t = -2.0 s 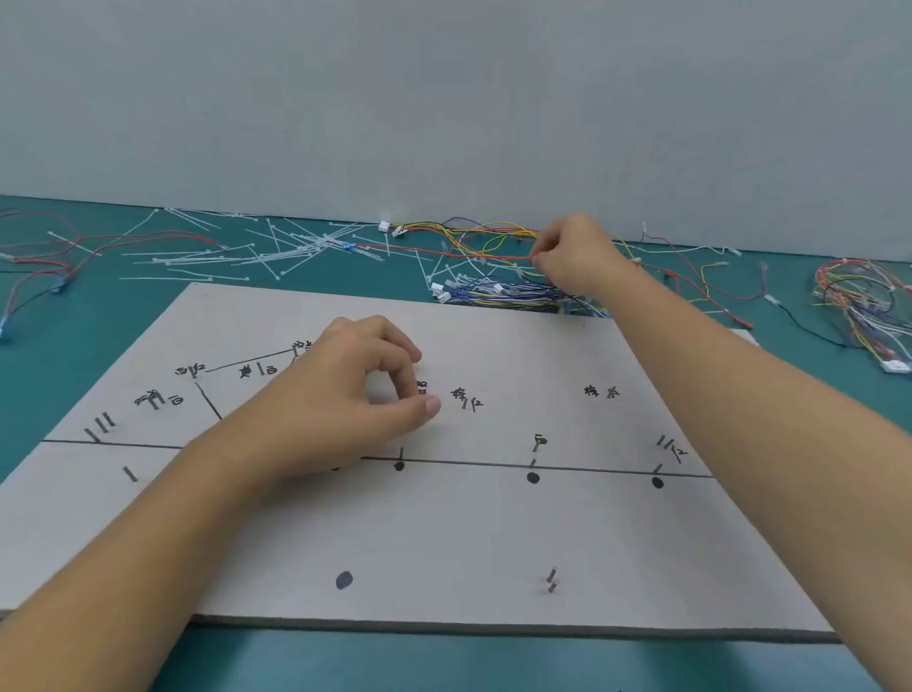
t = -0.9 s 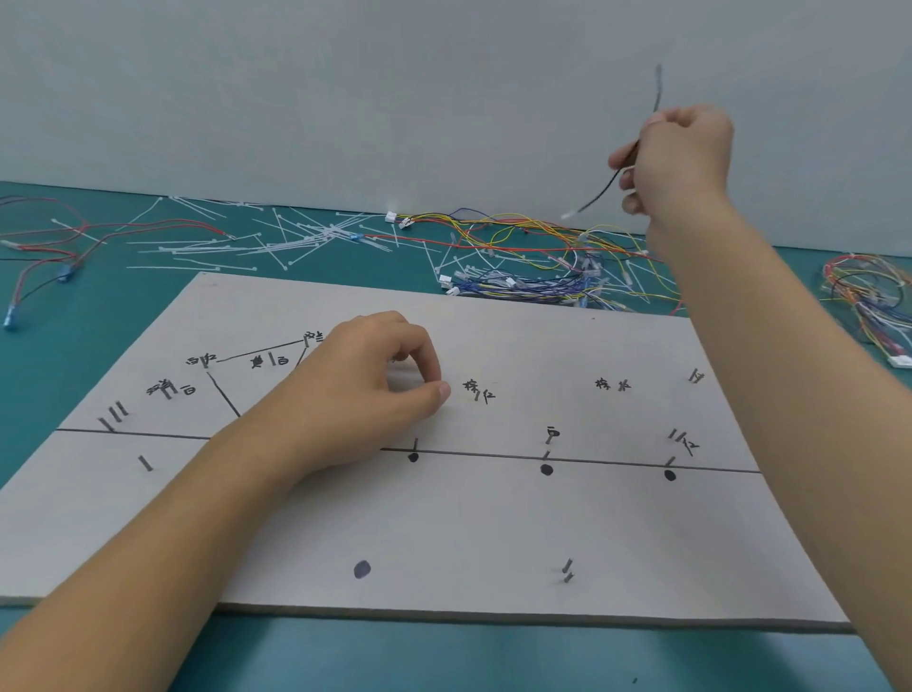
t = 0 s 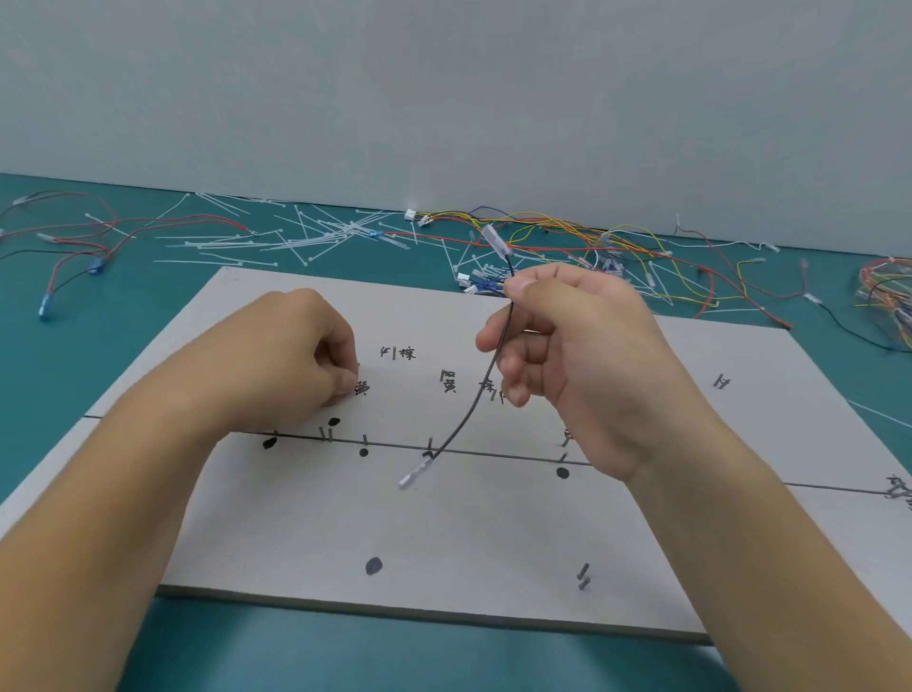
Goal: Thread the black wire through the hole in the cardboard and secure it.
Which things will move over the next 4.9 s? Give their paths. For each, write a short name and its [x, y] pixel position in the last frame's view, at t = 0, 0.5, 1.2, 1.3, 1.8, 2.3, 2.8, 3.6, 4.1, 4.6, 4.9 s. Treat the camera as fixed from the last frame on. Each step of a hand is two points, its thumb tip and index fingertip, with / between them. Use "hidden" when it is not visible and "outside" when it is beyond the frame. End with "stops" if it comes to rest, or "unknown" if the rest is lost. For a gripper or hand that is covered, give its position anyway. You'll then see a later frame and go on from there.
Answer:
black wire with clear terminals: [487, 377] [490, 367] [469, 395] [465, 395] [418, 449] [416, 470] [412, 490] [418, 496] [416, 491] [428, 491] [427, 493]
left hand: [347, 374]/[347, 385] [339, 370]/[346, 386] [421, 366]/[418, 384] [434, 336]/[429, 381] [416, 511]/[425, 506] [404, 526]/[425, 500] [415, 520]/[422, 494] [414, 527]/[428, 497] [423, 557]/[417, 523] [415, 323]/[399, 338] [398, 324]/[399, 340]
right hand: [511, 288]/[508, 297] [511, 292]/[504, 302] [486, 318]/[484, 331] [482, 318]/[482, 328] [432, 374]/[432, 368] [452, 384]/[431, 372] [425, 382]/[431, 366] [455, 388]/[427, 386] [468, 393]/[422, 387] [461, 398]/[420, 379] [454, 398]/[416, 373]

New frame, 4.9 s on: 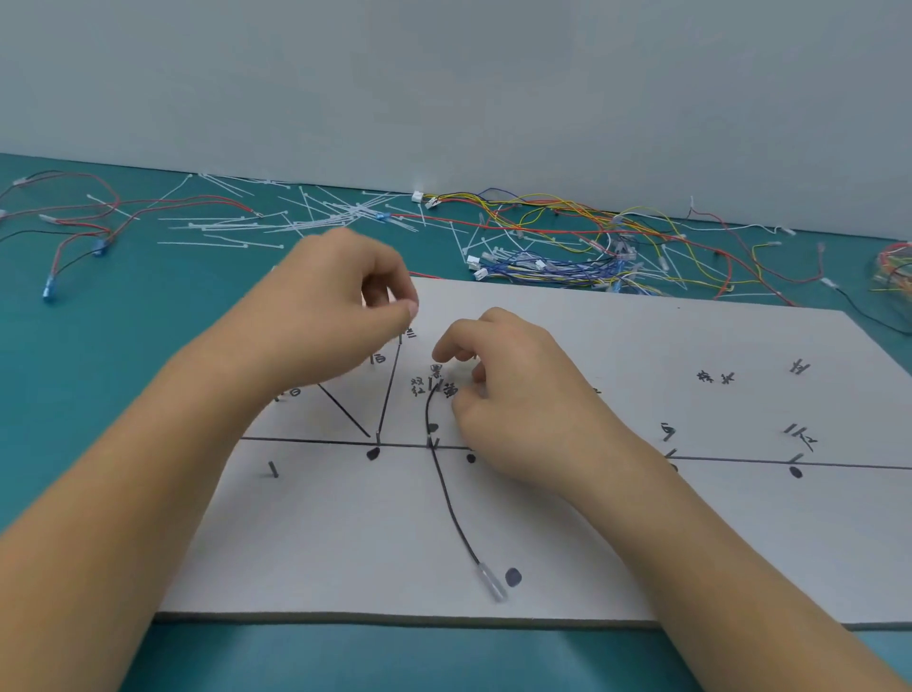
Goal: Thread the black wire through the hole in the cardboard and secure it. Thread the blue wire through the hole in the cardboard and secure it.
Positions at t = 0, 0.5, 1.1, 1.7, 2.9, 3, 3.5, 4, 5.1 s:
blue wire pair with white connector: hidden hidden [501, 265] [579, 175] [475, 417] [476, 417] [449, 438] [420, 423] [436, 442]
left hand: [410, 306]/[411, 323] [439, 352]/[426, 374] [429, 319]/[409, 346] [419, 314]/[398, 341] [485, 336]/[475, 359] [476, 349]/[477, 355] [490, 348]/[471, 352] [456, 336]/[459, 346] [472, 336]/[465, 362]
right hand: [467, 383]/[428, 357] [536, 289]/[513, 297] [493, 274]/[484, 268] [632, 110]/[636, 115] [494, 257]/[504, 263] [494, 256]/[505, 262] [476, 279]/[495, 275] [476, 299]/[501, 284] [470, 304]/[502, 280]

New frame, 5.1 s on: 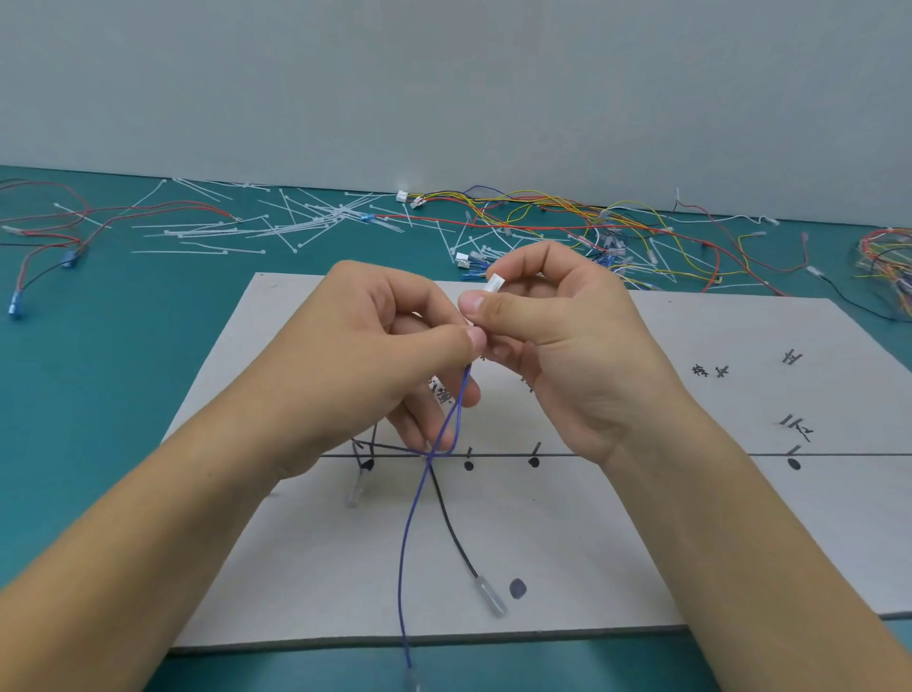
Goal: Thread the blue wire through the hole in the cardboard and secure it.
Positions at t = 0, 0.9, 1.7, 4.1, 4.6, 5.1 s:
blue wire pair with white connector: [433, 451] [388, 444] [385, 506] [386, 478] [382, 473] [359, 462]
left hand: [466, 339]/[461, 366] [428, 401]/[449, 385] outside/[358, 687] unknown
right hand: [463, 306]/[495, 280] [478, 315]/[487, 287] [417, 321]/[438, 310] [409, 406]/[354, 415] [383, 440]/[373, 439] [377, 448]/[380, 444]

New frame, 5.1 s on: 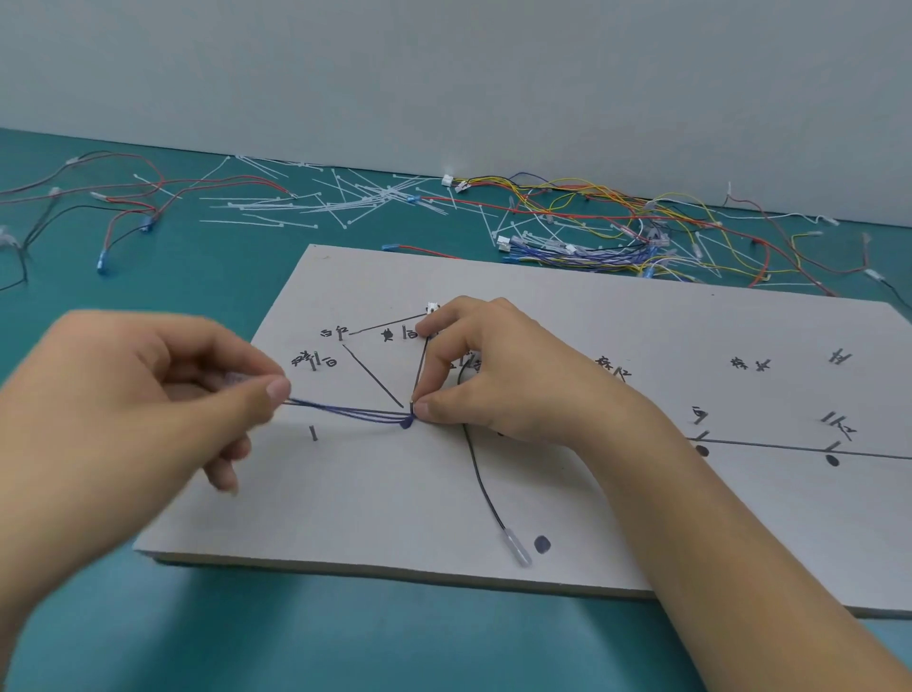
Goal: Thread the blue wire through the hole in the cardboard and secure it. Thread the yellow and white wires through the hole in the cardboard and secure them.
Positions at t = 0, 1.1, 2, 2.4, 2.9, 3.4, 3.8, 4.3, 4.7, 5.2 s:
yellow and white wires with blue terminals: hidden hidden hidden hidden hidden [527, 234] [649, 145] [693, 220] [690, 278] [606, 355]
left hand: [293, 376]/[276, 362] [300, 360]/[319, 344] [350, 290]/[369, 283] [381, 328]/[394, 320] [378, 320]/[391, 315] [378, 320]/[389, 317] [378, 320]/[389, 315] [379, 322]/[391, 313] [377, 321]/[389, 312] [385, 297]/[401, 282]
right hand: [416, 408]/[418, 404] [417, 406]/[422, 401] [420, 384]/[402, 387] [454, 354]/[417, 352] [548, 251]/[511, 257] [546, 207]/[539, 206] [754, 81]/[752, 76] [747, 179]/[772, 161] [696, 178]/[714, 173] [579, 191]/[591, 195]

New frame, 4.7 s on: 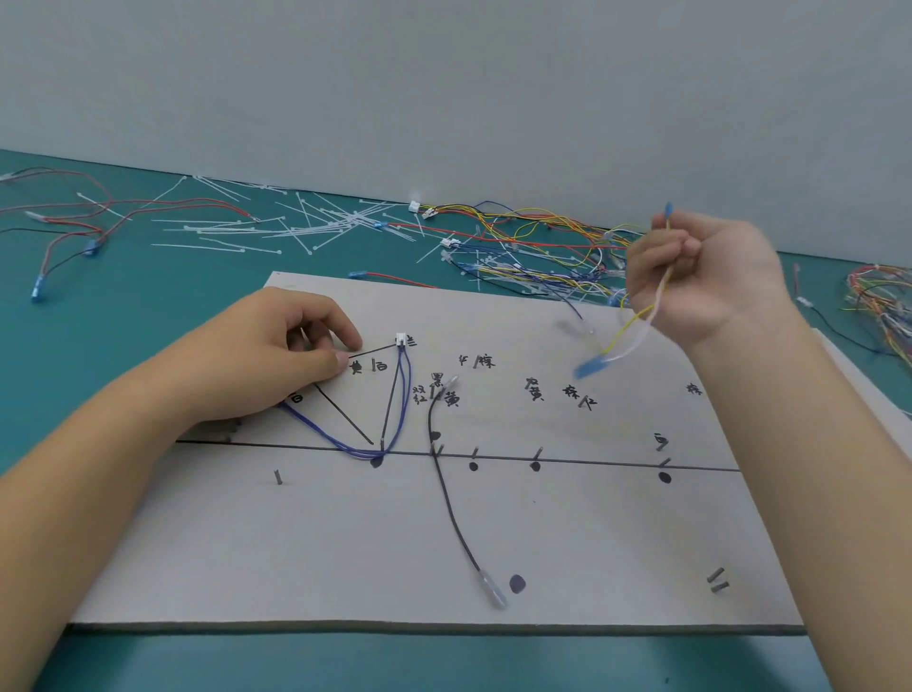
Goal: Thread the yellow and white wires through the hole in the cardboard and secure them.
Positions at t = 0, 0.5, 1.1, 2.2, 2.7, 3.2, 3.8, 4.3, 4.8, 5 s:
yellow and white wires with blue terminals: [648, 311] [576, 391] [466, 431] [415, 439] [429, 501] [406, 495] [399, 514] [370, 474] [342, 455] [353, 464]
left hand: [346, 354]/[359, 344] [355, 333]/[372, 317] [450, 357]/[452, 409] [390, 536]/[395, 490] unknown
right hand: [651, 218]/[668, 215] [546, 232]/[558, 239] [458, 297]/[461, 313] [472, 329]/[492, 290] [440, 380]/[429, 346] [436, 374]/[414, 333] [429, 369]/[422, 337] [386, 340]/[394, 320] [362, 347]/[369, 332] [361, 349]/[363, 339]

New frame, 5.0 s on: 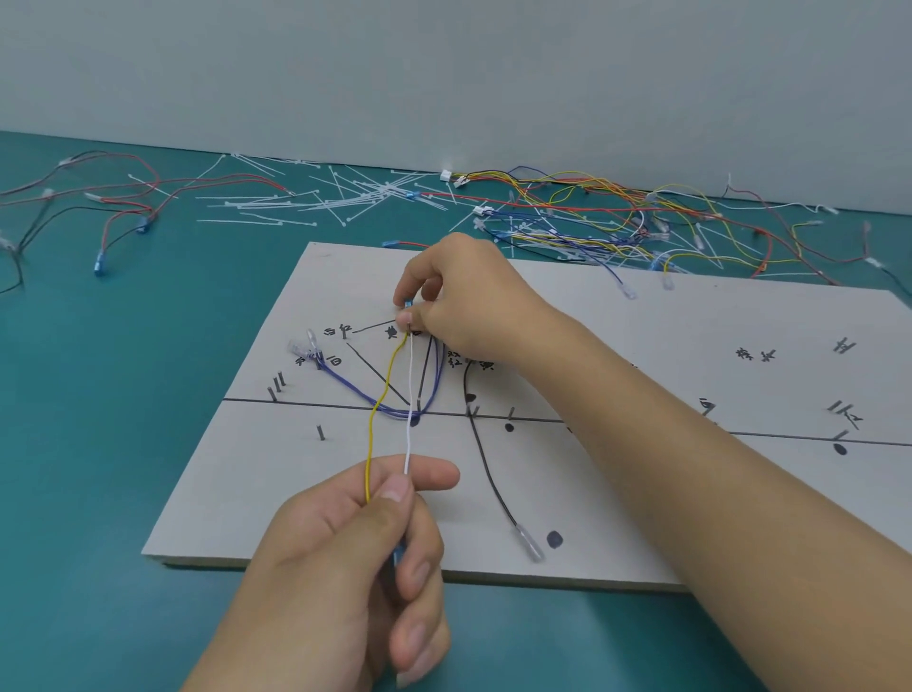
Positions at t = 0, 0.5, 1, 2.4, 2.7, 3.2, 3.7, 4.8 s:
yellow and white wires with blue terminals: [390, 422] [396, 435] [406, 436] [411, 437] [410, 454] [422, 425] [422, 419] [417, 417]
left hand: [414, 491]/[464, 498] [424, 530]/[469, 536] [441, 535]/[483, 538] [410, 521]/[434, 497] [426, 559]/[448, 566] [352, 489]/[351, 471] [232, 366]/[249, 346] [285, 350]/[304, 336]
right hand: [395, 315]/[397, 304] [425, 327]/[391, 318] [414, 383]/[380, 371] [421, 400]/[388, 416] [394, 423]/[403, 418] [410, 433]/[399, 411] stops

